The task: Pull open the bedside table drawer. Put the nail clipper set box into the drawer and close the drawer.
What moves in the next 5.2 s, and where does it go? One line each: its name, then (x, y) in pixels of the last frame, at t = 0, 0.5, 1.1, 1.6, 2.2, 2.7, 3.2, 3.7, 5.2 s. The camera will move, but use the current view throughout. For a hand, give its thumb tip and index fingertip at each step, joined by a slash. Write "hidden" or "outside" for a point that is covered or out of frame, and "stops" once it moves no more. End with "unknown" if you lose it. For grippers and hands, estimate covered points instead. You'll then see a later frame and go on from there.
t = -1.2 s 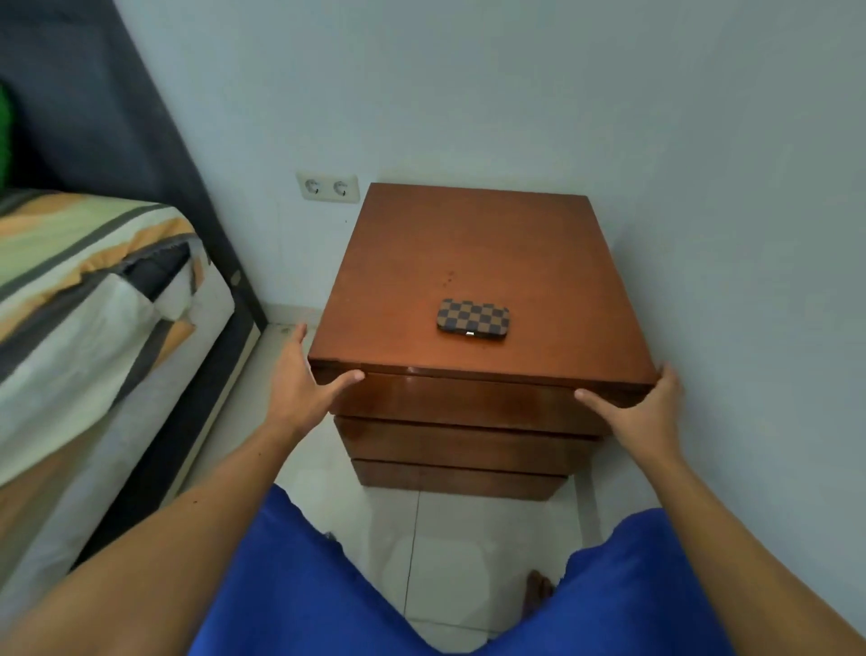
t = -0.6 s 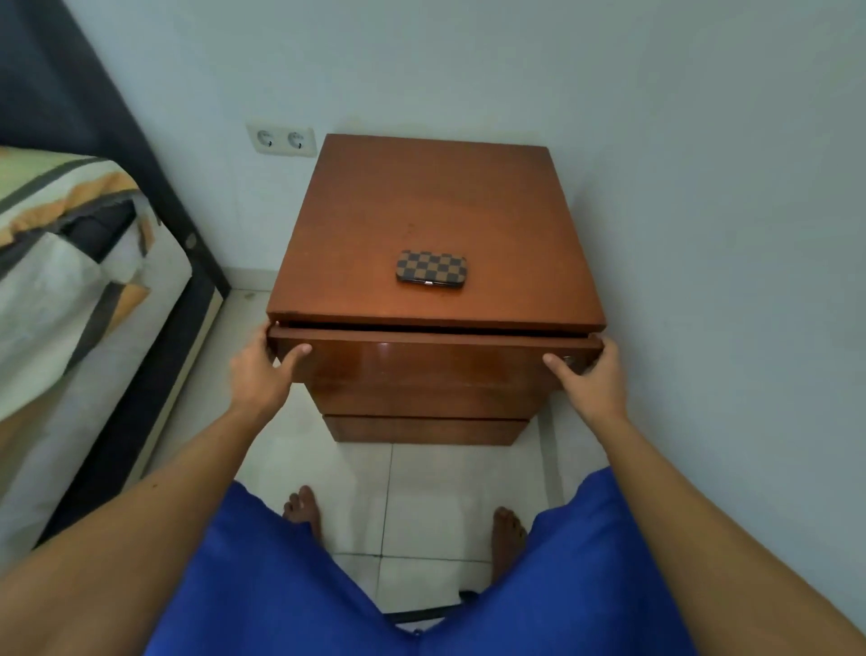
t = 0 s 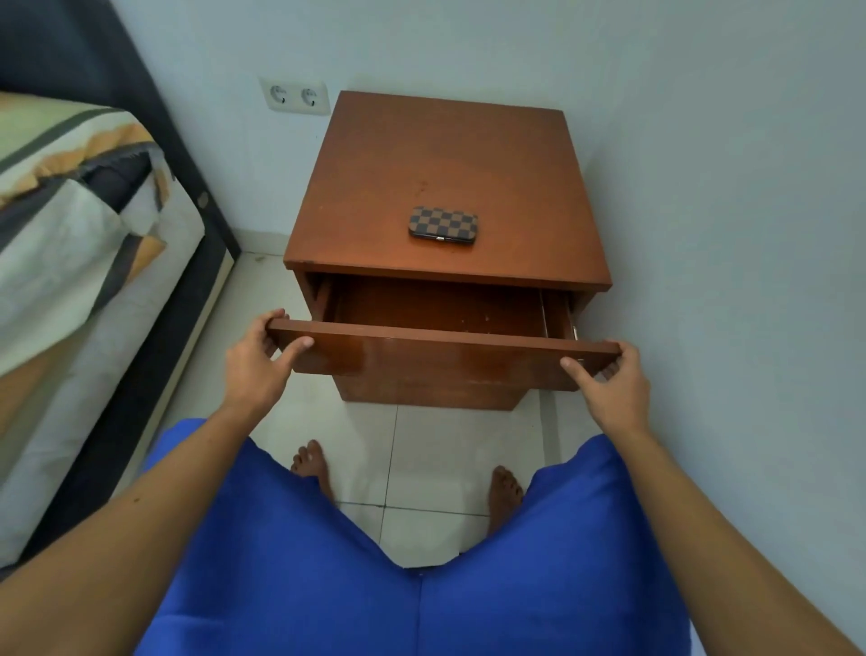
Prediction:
brown checkered nail clipper set box: (442, 226) (442, 226) (442, 226) (442, 226) (437, 286) (432, 325) (430, 330) (421, 310) hidden
wooden bedside table drawer: (441, 352) (444, 374) (435, 374) stops
left hand: (313, 342)/(286, 316) (308, 366)/(275, 334) (375, 257)/(344, 207) (398, 219)/(377, 185) stops
right hand: (564, 362)/(601, 344) (570, 385)/(607, 364) (493, 300)/(509, 272) (441, 247)/(458, 203) (443, 309)/(442, 265) (437, 345)/(437, 308) (435, 353)/(435, 313) (434, 377)/(442, 294) (446, 231)/(473, 187)

